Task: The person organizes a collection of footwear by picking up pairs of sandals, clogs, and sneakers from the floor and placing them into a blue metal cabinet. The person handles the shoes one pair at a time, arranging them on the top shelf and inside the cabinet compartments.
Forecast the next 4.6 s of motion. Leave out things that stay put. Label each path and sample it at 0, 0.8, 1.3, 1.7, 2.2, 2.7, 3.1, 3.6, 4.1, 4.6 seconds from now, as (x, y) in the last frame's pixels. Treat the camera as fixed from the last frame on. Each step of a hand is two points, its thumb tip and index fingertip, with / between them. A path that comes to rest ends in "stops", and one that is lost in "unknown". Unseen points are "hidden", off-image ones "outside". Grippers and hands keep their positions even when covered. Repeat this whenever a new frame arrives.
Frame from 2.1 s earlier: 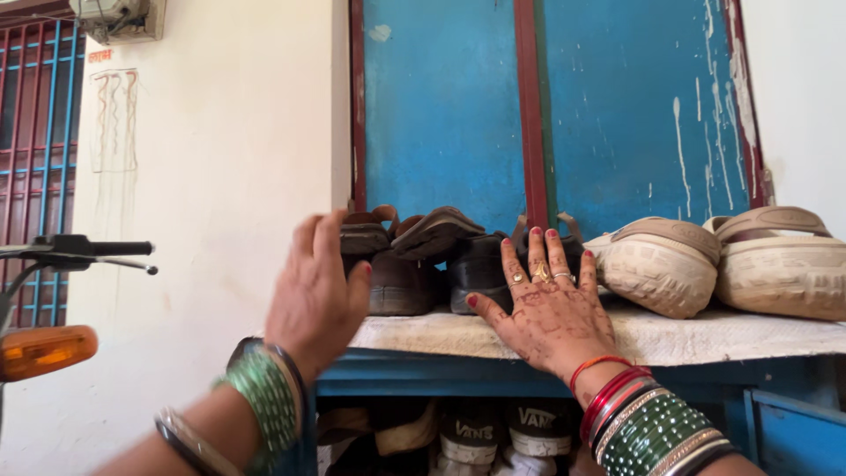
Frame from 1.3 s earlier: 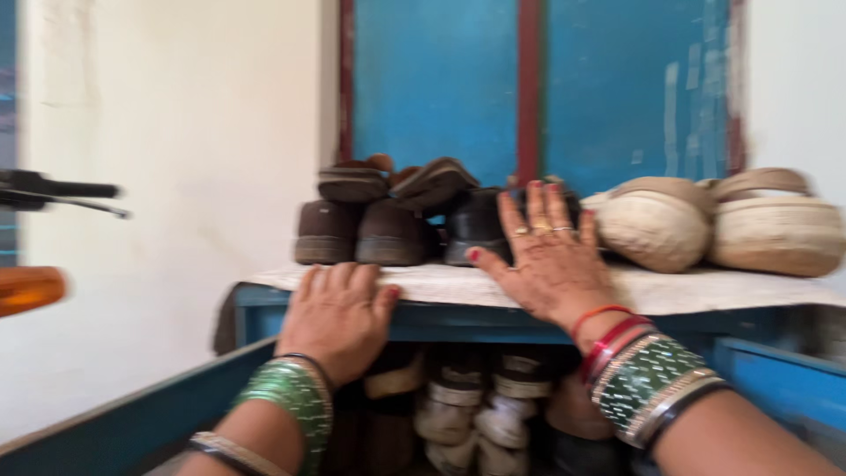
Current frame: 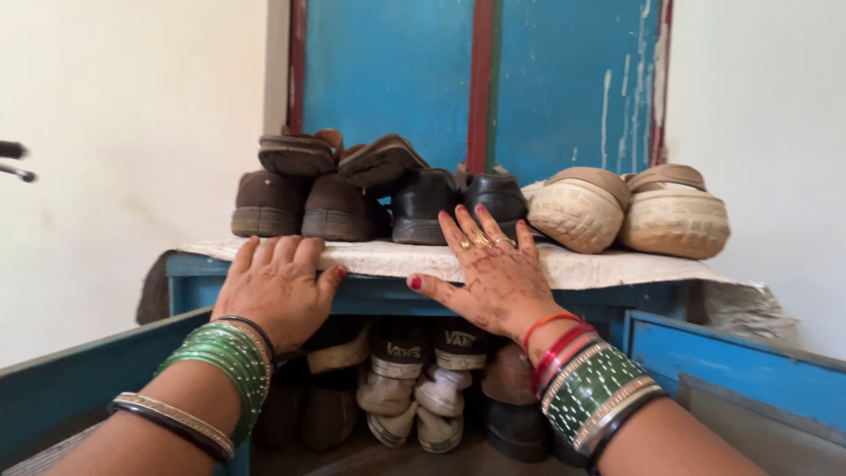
dark running sneaker with cream sole: (337, 346) (337, 346) (337, 346) (337, 346) (352, 350) (351, 357) (345, 375) (326, 404) outside (429, 421)
left hand: (339, 267)/(315, 242) (334, 280)/(316, 240) (279, 338)/(307, 250) (294, 407)/(308, 368) (357, 354)/(319, 340) (359, 355)/(339, 327) (341, 394)/(329, 347) (304, 432)/(308, 349) (388, 449)/(349, 357) (385, 379)/(366, 329)
right hand: (413, 285)/(448, 214) (430, 286)/(446, 233) (431, 288)/(444, 234) (432, 295)/(428, 239) (413, 310)/(431, 248) (410, 315)/(431, 251) (411, 320)/(426, 247) (393, 360)/(418, 250) outside/(338, 332) (431, 369)/(431, 354)

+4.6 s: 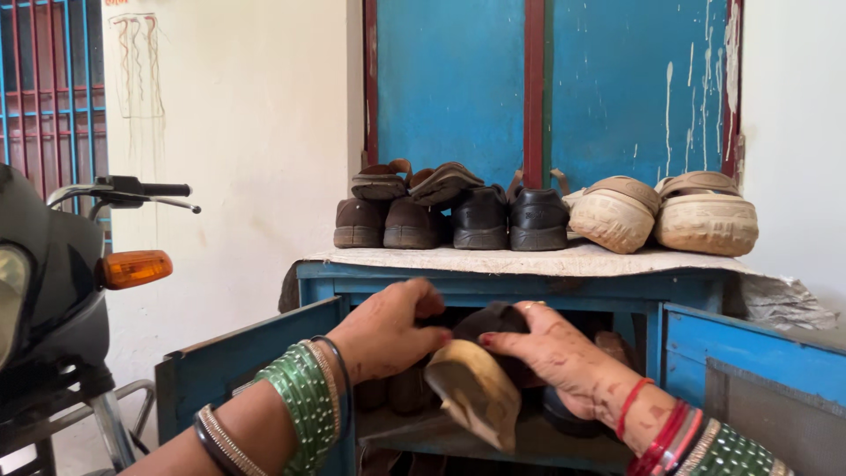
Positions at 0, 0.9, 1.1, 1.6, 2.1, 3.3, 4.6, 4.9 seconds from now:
dark running sneaker with cream sole: (481, 370) (487, 372) (488, 375) (486, 377) (487, 377) outside outside outside
dark running sneaker with cream sole: hidden hidden hidden (396, 332) (413, 376) outside outside outside
left hand: (448, 337)/(435, 306) (390, 350)/(383, 318) (387, 352)/(378, 344) (405, 328)/(386, 306) (420, 354)/(414, 315) (278, 467)/(204, 371) outside outside
right hand: (481, 332)/(483, 325) (491, 320)/(498, 316) (495, 324)/(497, 323) (493, 330)/(493, 328) (493, 327)/(494, 324) (354, 423)/(354, 407) outside outside

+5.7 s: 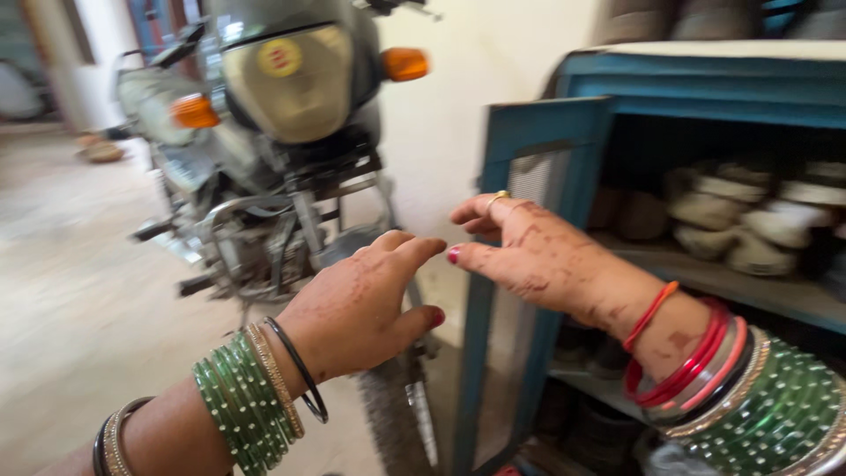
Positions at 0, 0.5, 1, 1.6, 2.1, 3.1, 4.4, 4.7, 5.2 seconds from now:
dark olive Vans sneaker: (731, 181) (731, 181) (731, 181) (771, 182) (762, 170) (733, 192) (780, 180) (692, 221) (355, 299)
dark olive Vans sneaker: (813, 189) (813, 189) (813, 189) (817, 197) (810, 197) (796, 188) outside outside (516, 310)
left hand: (433, 317)/(432, 244) (693, 277)/(684, 221) (756, 236)/(750, 193) (756, 216)/(757, 190) (742, 221)/(761, 199) (741, 240)/(723, 207) (795, 225)/(737, 187) (774, 219)/(695, 211) (407, 254)/(364, 245)
right hand: (455, 257)/(454, 222) (730, 218)/(765, 174) (809, 178)/outside (794, 221)/(817, 212) (793, 229)/(823, 207) (788, 216)/(824, 174) outside outside/(785, 204) (504, 298)/(479, 267)

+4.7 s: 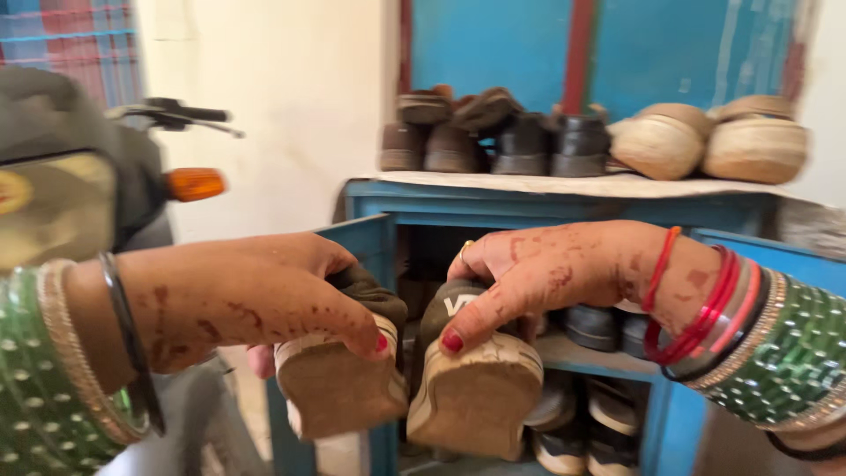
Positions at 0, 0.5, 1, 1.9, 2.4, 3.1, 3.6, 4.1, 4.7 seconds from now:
dark olive Vans sneaker: (344, 357) outside outside hidden hidden hidden hidden hidden hidden
dark olive Vans sneaker: (473, 370) outside outside outside hidden hidden hidden hidden hidden
tan leather lace-up shoe: (589, 280) (589, 280) (589, 280) (589, 280) (589, 280) (589, 280) (589, 280) (597, 297) (589, 287)
tan leather lace-up shoe: (622, 283) (622, 283) (622, 283) (622, 283) (622, 283) (622, 283) (632, 303) (639, 318) (629, 274)
left hand: (388, 350)/(375, 335) (42, 454)/(23, 437) outside outside outside (449, 324)/(442, 307) (566, 308)/(556, 288) (609, 304)/(600, 285) (595, 307)/(578, 286)
right hand: (450, 344)/(448, 314) outside/(190, 425) outside outside outside/(97, 380) (525, 315)/(541, 268) (613, 280)/(631, 247) (622, 301)/(627, 296) (620, 309)/(618, 305)

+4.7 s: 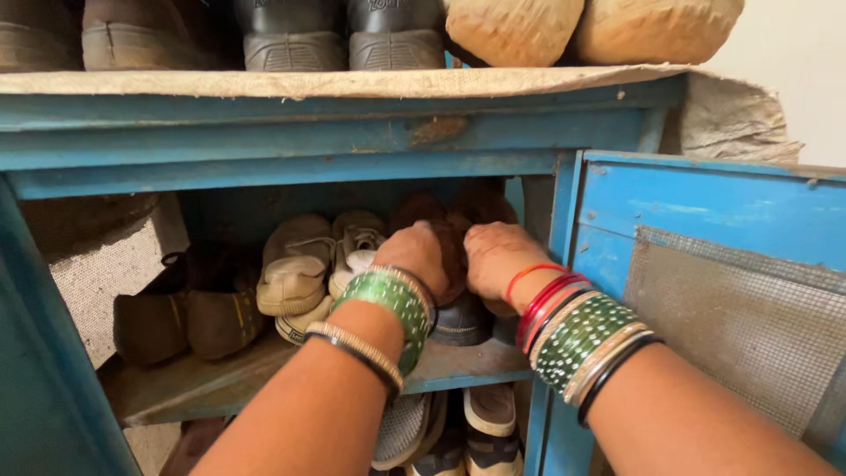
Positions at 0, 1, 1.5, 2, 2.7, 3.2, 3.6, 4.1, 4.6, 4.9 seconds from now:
tan leather lace-up shoe: (439, 245) (403, 247) (276, 250) (276, 276) (275, 275) (267, 279) (120, 375) hidden hidden hidden
tan leather lace-up shoe: (489, 218) (487, 219) (467, 229) (469, 230) (402, 267) (402, 260) (411, 340) hidden hidden hidden
left hand: (448, 274)/(425, 244) (394, 333)/(384, 262) (320, 358)/(303, 281) (292, 392)/(268, 373) (286, 402)/(262, 379) (265, 385)/(259, 365) outside/(160, 429) unknown
right hand: (481, 268)/(479, 261) (483, 250)/(484, 246) (481, 256)/(485, 256) (470, 236)/(490, 219) (372, 368)/(398, 345) (397, 371)/(396, 328) (403, 415)/(439, 337) unknown

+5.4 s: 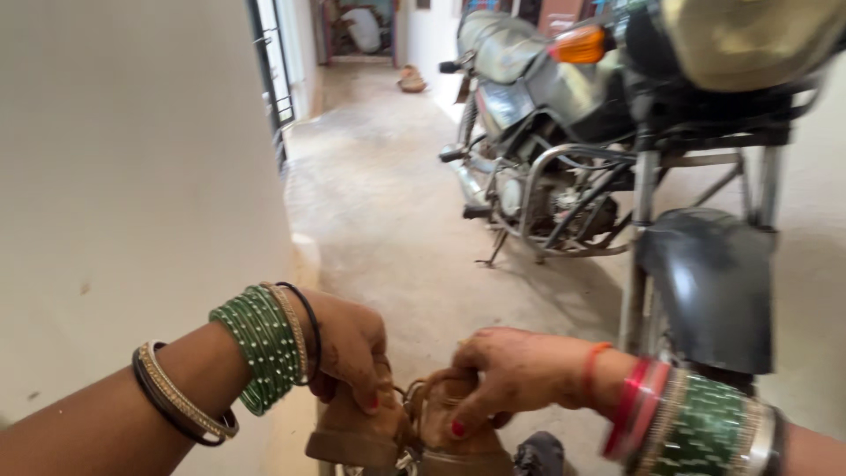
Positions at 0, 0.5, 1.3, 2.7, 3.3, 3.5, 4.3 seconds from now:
tan leather lace-up shoe: (360, 426) outside hidden hidden hidden hidden hidden
tan leather lace-up shoe: (456, 430) (342, 466) hidden hidden hidden hidden hidden
left hand: (374, 405)/(364, 403) (309, 383)/(304, 363) (774, 279)/(722, 243) outside outside outside outside
right hand: (455, 428)/(465, 404) (366, 420)/(378, 363) (822, 277)/(809, 201) outside outside outside outside

